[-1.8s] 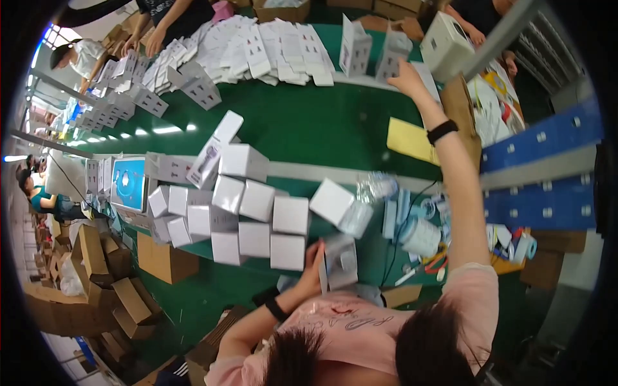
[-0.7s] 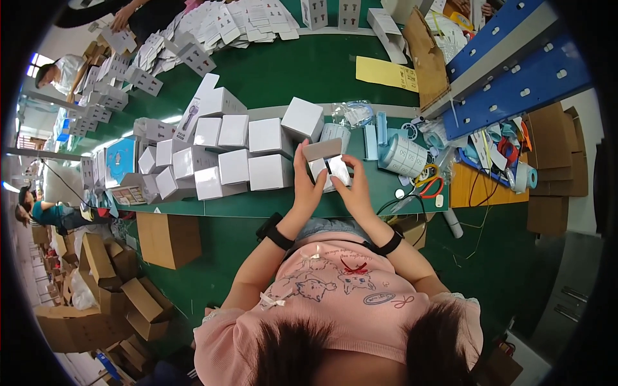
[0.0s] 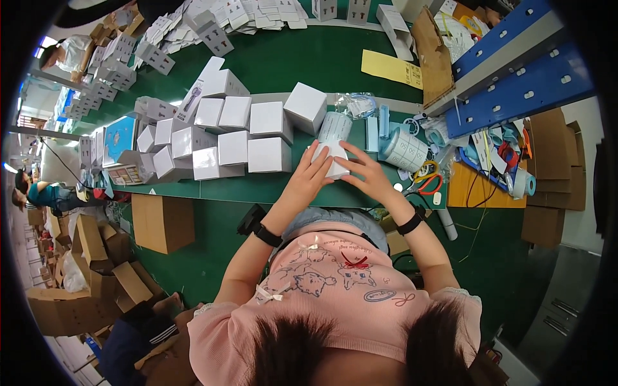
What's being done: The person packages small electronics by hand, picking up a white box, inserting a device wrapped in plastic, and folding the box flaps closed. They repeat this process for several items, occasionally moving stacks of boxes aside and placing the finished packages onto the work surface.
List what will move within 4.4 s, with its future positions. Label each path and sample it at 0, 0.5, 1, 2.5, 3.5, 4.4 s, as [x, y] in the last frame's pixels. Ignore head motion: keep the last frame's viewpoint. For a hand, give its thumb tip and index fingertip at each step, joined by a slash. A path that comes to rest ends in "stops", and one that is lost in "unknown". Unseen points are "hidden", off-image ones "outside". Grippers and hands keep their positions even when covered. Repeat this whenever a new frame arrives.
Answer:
white product box: [333, 161] [334, 161] [290, 195] [190, 179] stops
white product box: [214, 37] [214, 37] [214, 37] [310, 36] [342, 170] [345, 169]
left hand: [330, 181]/[332, 160] [336, 180]/[337, 162] [296, 214]/[292, 198] [200, 196]/[173, 190] [341, 189]/[335, 161] [339, 188]/[345, 169]
right hand: [345, 178]/[336, 160] [350, 178]/[340, 166] [338, 189]/[326, 171] [368, 5]/outside [352, 182]/[351, 170] [355, 189]/[349, 173]

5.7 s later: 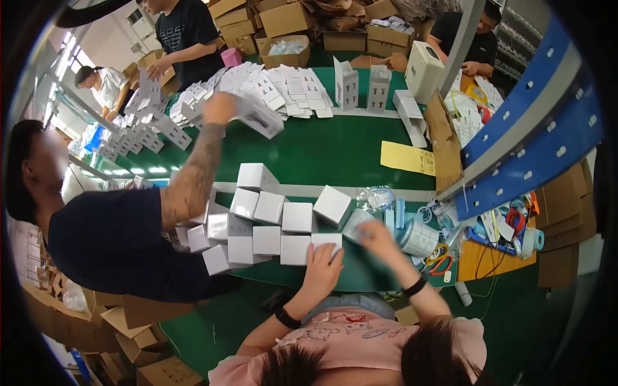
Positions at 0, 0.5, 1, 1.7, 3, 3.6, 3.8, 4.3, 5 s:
white product box: [379, 89] [375, 89] [365, 125] [374, 249] [365, 268] [364, 267] [363, 269] [366, 265] [370, 270]
left hand: [335, 262]/[339, 249] [335, 259]/[337, 252] [355, 249]/[343, 225] [369, 274]/[354, 239] [368, 276]/[369, 268] [361, 278]/[363, 268] [358, 278]/[357, 261] [367, 273]/[357, 245] [365, 290]/[367, 272]
right hand: [361, 241]/[361, 224] [378, 81]/[379, 77] [403, 97]/[414, 94] [415, 241]/[412, 233] [373, 280]/[374, 268] [370, 281]/[370, 271] [370, 281]/[368, 273] [371, 283]/[370, 274] [378, 286]/[376, 272]

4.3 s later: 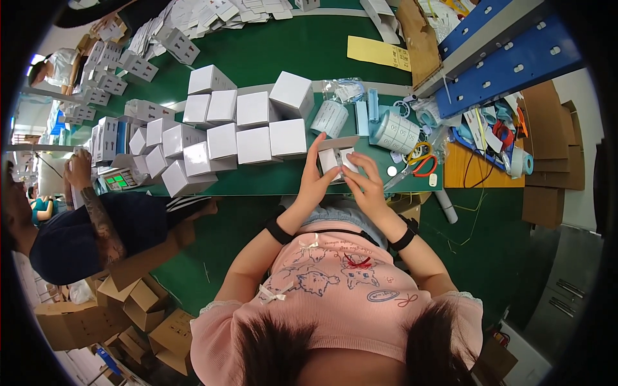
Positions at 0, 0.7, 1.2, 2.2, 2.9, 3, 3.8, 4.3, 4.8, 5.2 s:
left hand: [339, 168]/[325, 135] [340, 188]/[339, 164] [333, 185]/[339, 164] [331, 158]/[322, 131] [340, 163]/[323, 139] [339, 163]/[323, 139] [337, 171]/[321, 133] [333, 177]/[339, 156] [336, 176]/[343, 158] [336, 182]/[341, 163]
right hand: [346, 179]/[343, 168] [354, 183]/[349, 165] [350, 180]/[345, 169] [352, 174]/[357, 146] [358, 169]/[358, 152] [357, 169]/[357, 152] [345, 177]/[342, 160] [344, 172]/[354, 150] [355, 175]/[349, 160] [353, 179]/[346, 169]

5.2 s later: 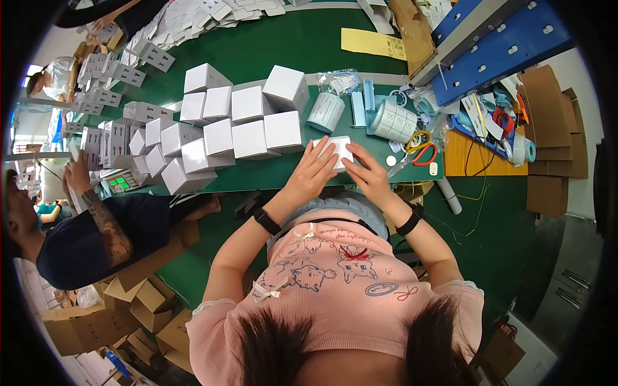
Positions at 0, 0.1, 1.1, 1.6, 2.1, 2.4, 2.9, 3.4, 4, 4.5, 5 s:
white product box: [335, 153] [334, 152] [332, 153] [333, 158] [332, 58] [239, 50] [240, 74] stops
white product box: outside outside outside outside outside outside outside outside [350, 102] [351, 137] [348, 135]
left hand: [333, 174]/[337, 154] [333, 172]/[337, 153] [326, 173]/[335, 161] [326, 175]/[336, 168] [287, 132]/[294, 112] [196, 119]/[197, 107] [215, 117]/[218, 107] [222, 124]/[224, 113] [373, 137]/[338, 76] [345, 164]/[327, 124] [346, 156]/[338, 130]
right hand: [350, 169]/[342, 159] [350, 170]/[343, 159] [347, 172]/[344, 163] [345, 176]/[352, 151] [345, 95]/[347, 27] [249, 56]/[248, 26] outside outside [351, 74]/[351, 67] [371, 150]/[371, 132] [354, 148]/[364, 131]

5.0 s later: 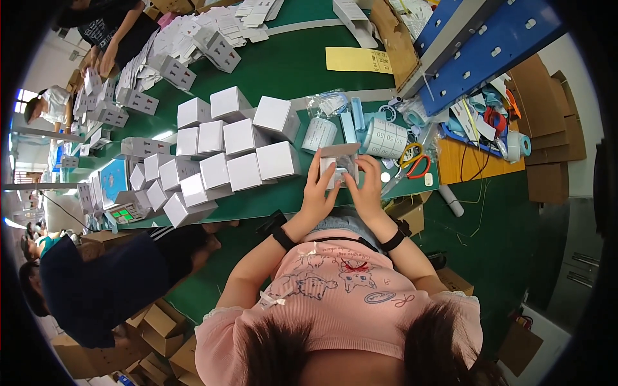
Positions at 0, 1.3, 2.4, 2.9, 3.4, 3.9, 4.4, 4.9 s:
white product box: [339, 167] [342, 169] [347, 171] [315, 167] stops
white product box: [219, 51] [219, 51] [219, 51] [219, 51] [219, 51] [215, 46] [384, 146] [373, 164]
left hand: [339, 184]/[329, 159] [340, 193]/[345, 170] [341, 188]/[346, 173] [279, 180]/[283, 168] [242, 173]/[244, 164] [238, 171]/[238, 161] [388, 175]/[360, 128] [368, 186]/[359, 156]
right hand: [346, 176]/[356, 160] [356, 192]/[349, 174] [350, 186]/[353, 157] [349, 141]/[336, 119] [196, 66]/[184, 53] [214, 20]/[219, 13] [371, 139]/[379, 139] [392, 176]/[392, 163]

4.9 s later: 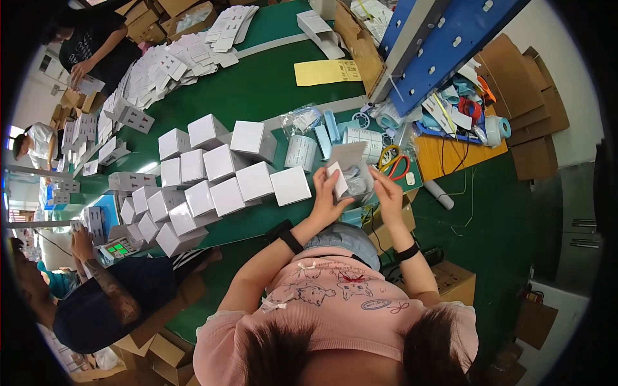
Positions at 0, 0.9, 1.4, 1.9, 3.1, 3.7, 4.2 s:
white product box: [351, 176] [348, 194] [349, 191] [349, 193] [331, 123] [254, 25] [251, 25]
white product box: [112, 151] [112, 151] [112, 151] [112, 151] [112, 151] [112, 151] [146, 123]
left hand: [347, 198]/[333, 171] [346, 216]/[346, 196] [345, 212]/[349, 192] [345, 218]/[350, 194] [239, 213]/[238, 196] [217, 210]/[215, 199] [210, 207]/[206, 195]
right hand: [369, 185]/[368, 173] [358, 214]/[362, 180] [356, 208]/[351, 197] [358, 211]/[354, 200] [341, 129]/[336, 72] [253, 22]/[266, 3] [180, 123]/[178, 115]

